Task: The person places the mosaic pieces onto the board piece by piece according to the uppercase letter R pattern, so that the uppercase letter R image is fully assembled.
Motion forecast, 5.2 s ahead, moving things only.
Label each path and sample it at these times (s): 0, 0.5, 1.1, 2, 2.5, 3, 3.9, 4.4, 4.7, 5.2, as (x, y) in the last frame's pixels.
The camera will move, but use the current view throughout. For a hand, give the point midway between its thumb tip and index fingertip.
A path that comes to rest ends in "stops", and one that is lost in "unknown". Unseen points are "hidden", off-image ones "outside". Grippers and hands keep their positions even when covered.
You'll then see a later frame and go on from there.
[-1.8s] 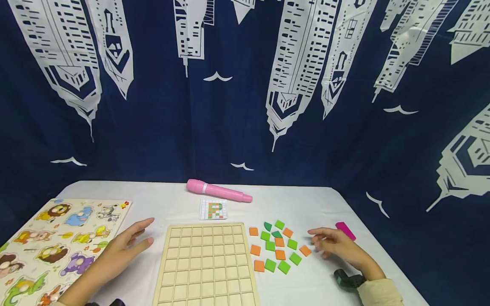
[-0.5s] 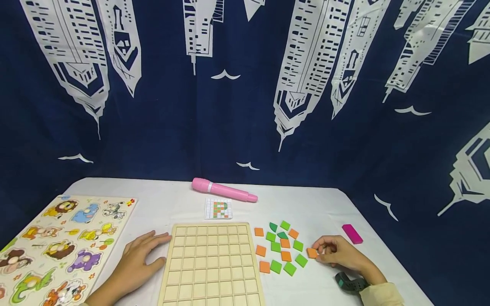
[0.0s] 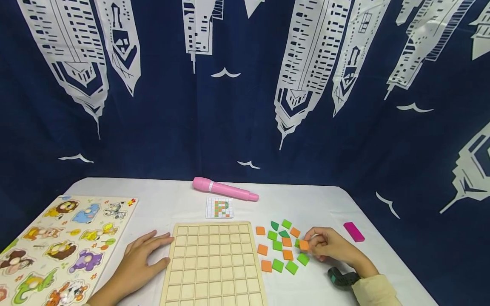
orange square tile: (304, 246) (282, 236) (252, 231) (214, 235) (205, 238) stops
right hand: (312, 246) (291, 238) (261, 234) (222, 236) (213, 239) (212, 240) (248, 239) (280, 245) (285, 248) (287, 257)

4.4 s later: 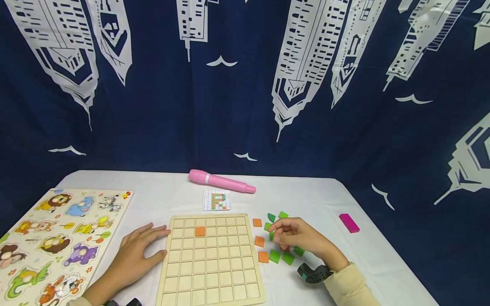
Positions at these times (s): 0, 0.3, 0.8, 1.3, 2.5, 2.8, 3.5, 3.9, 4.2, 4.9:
light green square tile: (275, 257) (275, 257) (275, 257) (275, 257) (269, 245) (257, 239) (229, 232) (217, 230) (212, 229) (211, 230)
right hand: (277, 236) (282, 239) (283, 248) (282, 256) (279, 247) (267, 240) (238, 233) (226, 231) (221, 231) (219, 232)

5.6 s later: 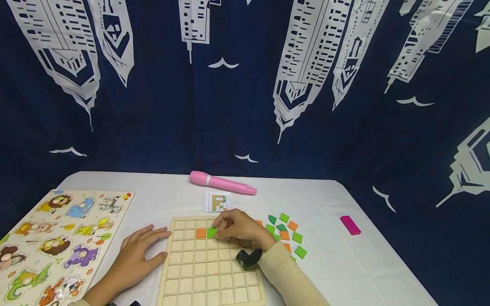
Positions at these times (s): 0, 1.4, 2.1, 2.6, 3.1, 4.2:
orange square tile: (264, 259) (264, 259) (264, 259) (265, 261) (265, 254) (241, 233)
right hand: (220, 233) (269, 241) (272, 258) (274, 260) (274, 254) (248, 234)

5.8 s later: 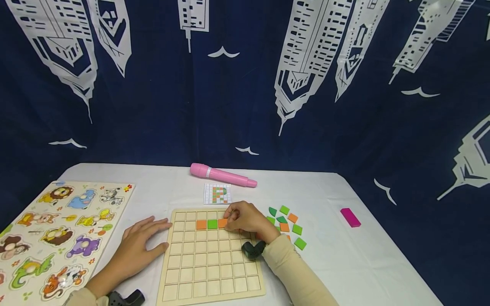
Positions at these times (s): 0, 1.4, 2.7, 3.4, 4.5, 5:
dark green quarter-circle tile: (282, 219) hidden (284, 213) (280, 216) (252, 214) (238, 221)
right hand: (230, 224) (279, 213) (287, 214) (286, 214) (258, 213) (245, 218)

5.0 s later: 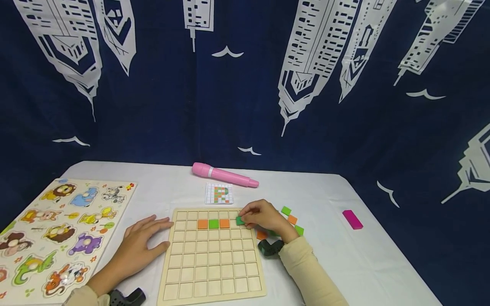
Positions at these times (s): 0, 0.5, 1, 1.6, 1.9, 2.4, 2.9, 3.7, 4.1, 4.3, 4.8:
light green square tile: (290, 253) (290, 253) (290, 253) (290, 253) (290, 253) (290, 253) (290, 253) (288, 253) (287, 250) (286, 244) (279, 233)
right hand: (246, 218) (240, 221) (240, 221) (253, 221) (274, 223) (292, 227) (299, 245) (298, 254) (297, 252) (295, 246) (288, 235)

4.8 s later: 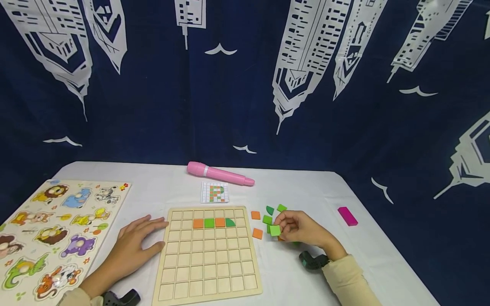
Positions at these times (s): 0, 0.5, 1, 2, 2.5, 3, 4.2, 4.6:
light green square tile: (275, 230) (254, 227) (234, 225) (203, 232) (198, 233) stops
right hand: (284, 233) (264, 229) (243, 227) (211, 233) (206, 234) (207, 236) (263, 228) (267, 227)

